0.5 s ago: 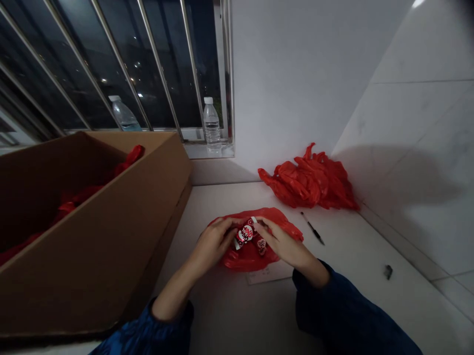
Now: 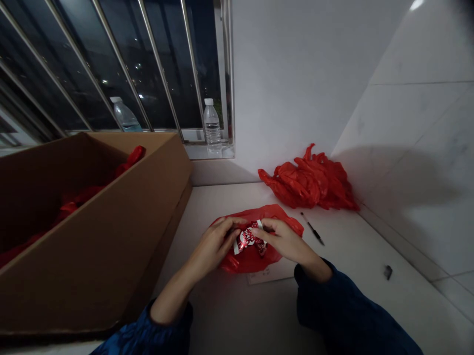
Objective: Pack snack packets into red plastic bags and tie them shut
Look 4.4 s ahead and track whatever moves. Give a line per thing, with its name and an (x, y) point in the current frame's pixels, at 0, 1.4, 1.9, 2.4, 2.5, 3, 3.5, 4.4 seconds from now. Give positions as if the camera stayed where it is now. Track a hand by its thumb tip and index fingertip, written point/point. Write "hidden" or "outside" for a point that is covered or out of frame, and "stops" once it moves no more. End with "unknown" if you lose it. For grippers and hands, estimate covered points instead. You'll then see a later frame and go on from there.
red plastic bag: (256, 240) (253, 241) (250, 244) (251, 297) (245, 297) (257, 272) (256, 266) (244, 269)
left hand: (239, 230)/(247, 224) (212, 282)/(213, 279) (201, 248)/(201, 231) (190, 249)/(179, 253) (212, 269)/(213, 270) (245, 242)/(237, 206) (239, 228)/(241, 215) (228, 222)/(226, 222)
right hand: (251, 229)/(252, 236) (302, 230)/(308, 228) (301, 229)/(313, 233) (268, 260)/(279, 210) (234, 303)/(247, 227) (270, 209)/(256, 199) (255, 210)/(246, 207) (263, 246)/(266, 251)

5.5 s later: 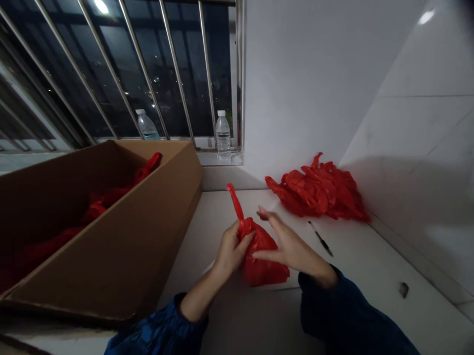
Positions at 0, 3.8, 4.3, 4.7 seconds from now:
right hand: (255, 252)/(256, 210) (283, 263)/(287, 280) (280, 208)/(281, 204) (281, 196)/(280, 193)

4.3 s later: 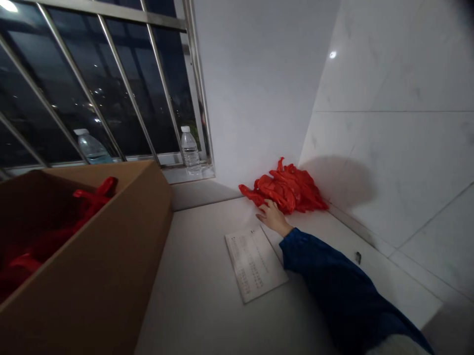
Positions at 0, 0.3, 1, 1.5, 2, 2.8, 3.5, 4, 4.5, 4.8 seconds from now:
red plastic bag: (254, 195) (255, 197) (251, 251) (252, 257) (252, 254) (248, 265) (249, 272) (258, 271) (260, 268) (246, 258)
right hand: (258, 215)/(259, 211) (257, 204)/(256, 201) (257, 257)/(259, 257) (270, 253)/(267, 244) (286, 234)/(286, 237) (243, 282)/(248, 292) (284, 277)/(273, 250) unknown

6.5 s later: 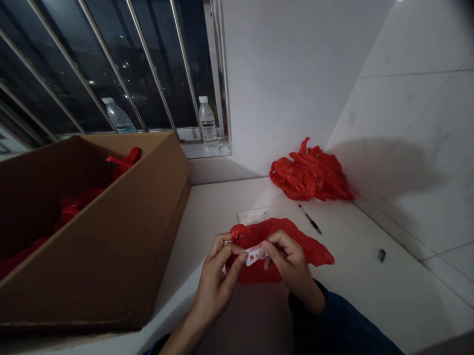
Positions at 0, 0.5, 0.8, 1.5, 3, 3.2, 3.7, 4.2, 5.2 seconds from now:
red plastic bag: (273, 247) (271, 252) (271, 252) (276, 250) (266, 248) (268, 247) (264, 250) (264, 225) (272, 239)
left hand: (244, 255)/(246, 264) (251, 256)/(247, 270) (248, 255)/(245, 269) (244, 251)/(248, 262) (234, 266)/(230, 232) (232, 264)/(226, 228) (225, 264)/(228, 238) (222, 211)/(220, 196) (255, 216)/(259, 200)
right hand: (264, 242)/(267, 253) (266, 239)/(271, 251) (265, 240)/(272, 253) (254, 256)/(254, 245) (336, 265)/(340, 244) (336, 257)/(353, 227) (326, 246)/(331, 246) (278, 198)/(274, 190) (265, 223)/(260, 219)

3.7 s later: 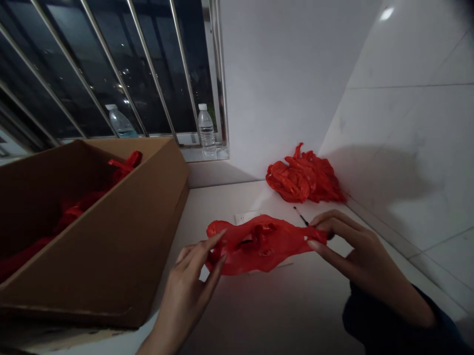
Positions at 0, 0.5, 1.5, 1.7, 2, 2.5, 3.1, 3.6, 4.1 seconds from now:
red plastic bag: (259, 245) (258, 222) (266, 236) (265, 238) (262, 241) (261, 239) (248, 227) (260, 229) (243, 240)
left hand: (223, 258)/(225, 234) (221, 209)/(219, 196) (251, 215)/(256, 200) (257, 218)/(257, 202) (253, 222)/(256, 207) (253, 215)/(256, 220) (218, 190)/(221, 198) (270, 253)/(256, 198) (245, 227)/(247, 221)
right hand: (314, 240)/(319, 240) (271, 197)/(268, 190) (260, 220)/(256, 217) (267, 223)/(259, 221) (268, 221)/(258, 222) (268, 220)/(258, 219) (279, 233)/(284, 234) (264, 218)/(266, 222) (241, 259)/(237, 241)

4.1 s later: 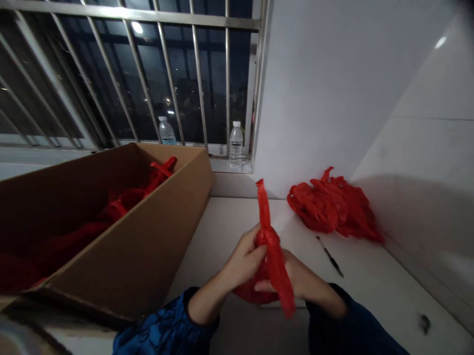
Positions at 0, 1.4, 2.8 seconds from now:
left hand: (269, 251)/(272, 245) (274, 246)/(273, 244) (272, 268)/(272, 249)

